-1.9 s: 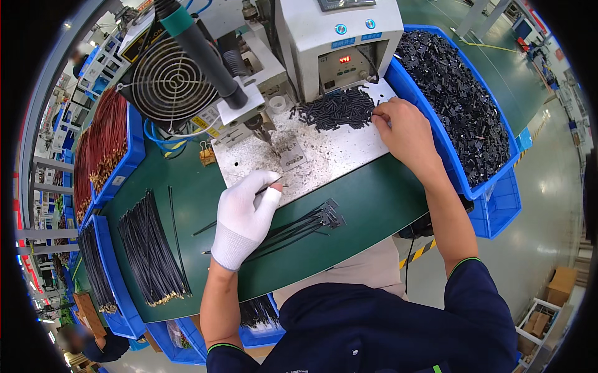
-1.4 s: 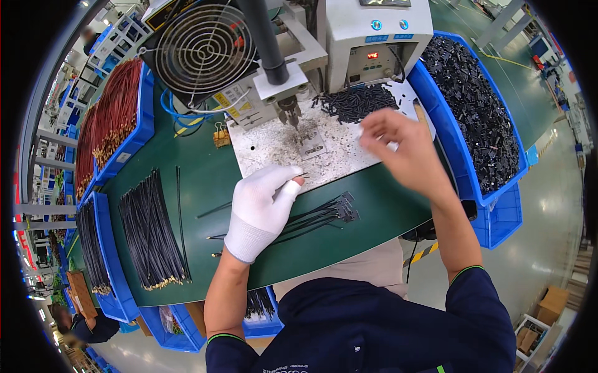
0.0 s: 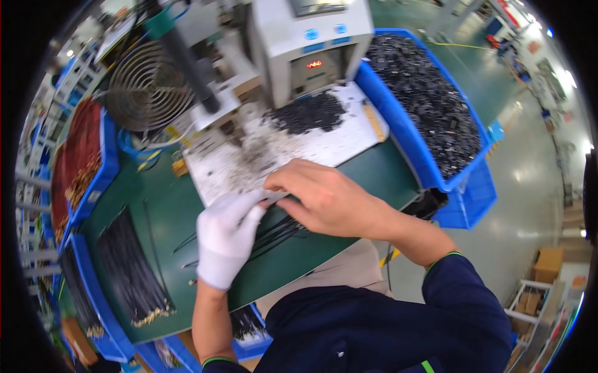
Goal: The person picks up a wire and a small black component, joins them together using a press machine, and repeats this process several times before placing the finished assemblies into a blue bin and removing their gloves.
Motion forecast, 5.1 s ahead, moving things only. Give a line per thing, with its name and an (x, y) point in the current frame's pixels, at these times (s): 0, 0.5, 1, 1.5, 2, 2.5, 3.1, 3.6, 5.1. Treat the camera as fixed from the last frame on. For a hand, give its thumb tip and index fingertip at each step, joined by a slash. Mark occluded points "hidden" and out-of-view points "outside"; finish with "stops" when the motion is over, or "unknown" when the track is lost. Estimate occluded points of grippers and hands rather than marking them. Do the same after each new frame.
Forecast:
black wire with gold tip: (196, 237) (199, 240) (199, 240) (202, 234) (188, 226) (180, 211) (184, 204) stops
small flat black component: hidden hidden (428, 113) (424, 105) (317, 155) (260, 153) (254, 157) hidden (253, 158)
left hand: (260, 206)/(258, 196) (256, 206)/(254, 194) (256, 204)/(256, 192) (255, 207)/(257, 195) (244, 197)/(243, 189) (236, 172)/(236, 165) (239, 166)/(238, 162) stops
right hand: (281, 200)/(274, 188) (431, 125)/(426, 116) (430, 123)/(425, 113) (426, 102)/(419, 96) (322, 161)/(310, 149) (266, 158)/(261, 148) (258, 162)/(252, 151) unknown

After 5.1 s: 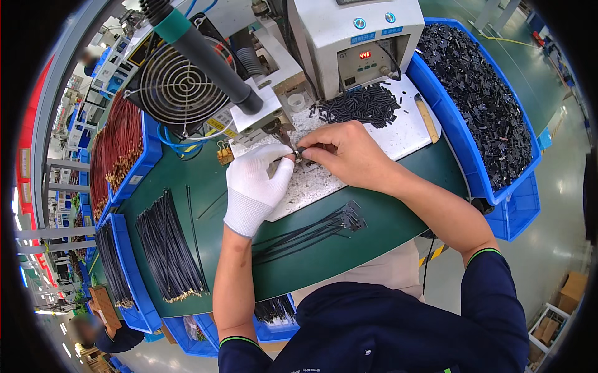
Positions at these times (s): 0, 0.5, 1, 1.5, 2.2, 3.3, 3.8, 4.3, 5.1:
black wire with gold tip: (225, 193) (219, 209) hidden hidden hidden hidden hidden hidden hidden
black wire with gold tip: hidden hidden hidden hidden hidden (272, 206) (226, 217) (235, 211) (238, 214)
small flat black component: (300, 151) (306, 157) (343, 209) hidden hidden hidden hidden hidden hidden
short black sleeve tube: hidden hidden hidden hidden hidden hidden hidden (389, 115) (320, 171)
left hand: (288, 159)/(285, 154) (277, 176)/(272, 163) (187, 215)/(185, 216) (189, 213)/(183, 205) (186, 211)/(182, 203) (293, 203)/(291, 195) (286, 183)/(283, 176) (295, 183)/(290, 176) (301, 187)/(296, 181)
right hand: (305, 155)/(299, 144) (311, 164)/(305, 153) (345, 222)/(342, 200) (340, 227)/(337, 208) (335, 228)/(332, 215) (308, 202)/(307, 198) (397, 121)/(399, 116) (390, 117)/(394, 118) (325, 174)/(322, 157)

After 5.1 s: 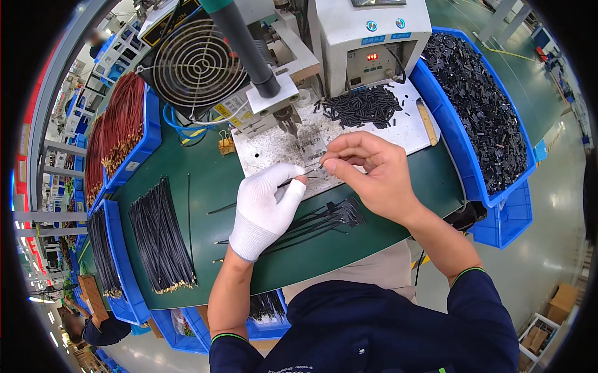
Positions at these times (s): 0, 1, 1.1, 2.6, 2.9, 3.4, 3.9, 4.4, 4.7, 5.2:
black wire with gold tip: (236, 203) (241, 202) (239, 204) (221, 183) (225, 181) (228, 179) stops
small flat black component: hidden hidden hidden (319, 133) (307, 142) stops
short black sleeve tube: (321, 165) (314, 171) (311, 173) hidden hidden hidden hidden hidden hidden hidden
left hand: (301, 180)/(297, 174) (304, 180)/(301, 174) (303, 180)/(300, 175) (279, 159)/(280, 153) (284, 154)/(283, 148) stops
right hand: (326, 168)/(325, 151) (320, 172)/(321, 153) (317, 175)/(318, 154) (318, 142)/(311, 134) (311, 147)/(306, 137) (307, 151)/(302, 139) stops

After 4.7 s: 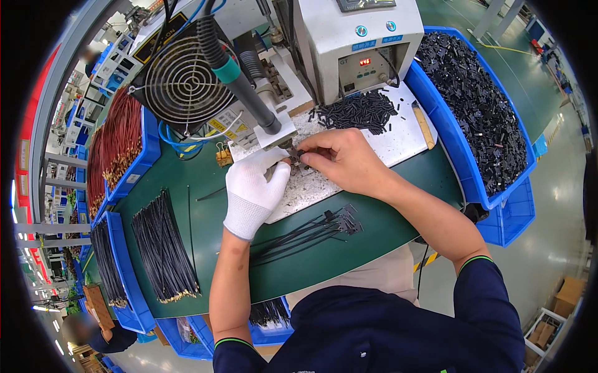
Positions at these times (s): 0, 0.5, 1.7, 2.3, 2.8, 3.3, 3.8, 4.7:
black wire with gold tip: (225, 188) (225, 188) (224, 188) (224, 188) (224, 187) (274, 221) (267, 238) hidden
small flat black component: (300, 153) (301, 153) (301, 153) (301, 153) (301, 153) (324, 203) (324, 206) hidden
left hand: (283, 163)/(282, 156) (282, 162)/(282, 155) (283, 162)/(282, 156) (283, 162)/(282, 155) (284, 163)/(282, 155) (251, 227)/(250, 214) (190, 215)/(187, 206) (240, 213)/(242, 194)
right hand: (304, 159)/(297, 148) (303, 159)/(298, 148) (304, 160)/(297, 148) (303, 160)/(299, 148) (304, 160)/(299, 148) (331, 212)/(327, 198) (337, 221)/(335, 203) (293, 217)/(290, 201)

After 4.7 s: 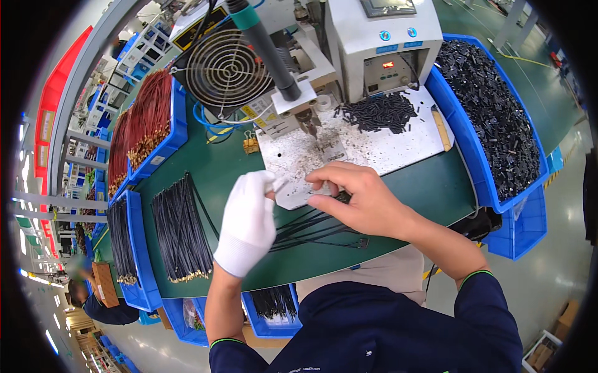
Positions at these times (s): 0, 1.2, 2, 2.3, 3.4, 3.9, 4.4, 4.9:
black wire with gold tip: (269, 192) (279, 192) (263, 208) (261, 209) (263, 208) (260, 197) (248, 177) (249, 173)
small flat black component: hidden hidden hidden hidden hidden (437, 141) (334, 144) (328, 146)
short black sleeve tube: hidden (407, 124) (344, 173) (338, 177) (318, 183) hidden hidden hidden
left hand: (263, 197)/(267, 179) (297, 183)/(297, 177) (324, 185)/(321, 183) (323, 185)/(321, 184) (316, 190)/(317, 168) (320, 189)/(320, 179) (302, 161)/(302, 154) (303, 155)/(303, 149)
right hand: (313, 202)/(311, 188) (405, 132)/(406, 126) (349, 176)/(346, 169) (345, 177)/(341, 170) (488, 149)/(491, 143) (438, 148)/(436, 136) (336, 150)/(335, 140) (329, 151)/(328, 142)

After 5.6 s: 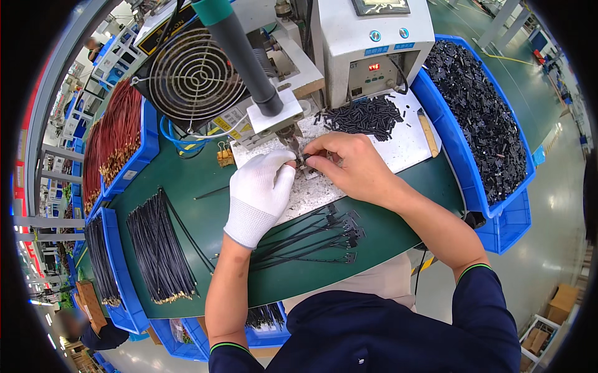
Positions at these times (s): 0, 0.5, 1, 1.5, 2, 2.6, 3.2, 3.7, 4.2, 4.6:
black wire with gold tip: (229, 186) (229, 185) (230, 183) (229, 183) (229, 184) (281, 232) hidden hidden hidden hidden
small flat black component: (306, 157) (306, 157) (306, 156) (306, 156) (306, 157) (333, 210) hidden hidden hidden hidden
bunch of black wire assemblies: (301, 239) (301, 239) (301, 239) (301, 239) (301, 239) (298, 244) (310, 254) (312, 288) (257, 309) (249, 297)
left hand: (287, 166)/(287, 161) (288, 166)/(288, 161) (287, 166)/(288, 162) (288, 165)/(288, 161) (289, 166)/(289, 162) (265, 259)/(254, 236) (334, 273)/(298, 246) (328, 285)/(325, 275) (270, 312)/(276, 314) (254, 303)/(261, 305)

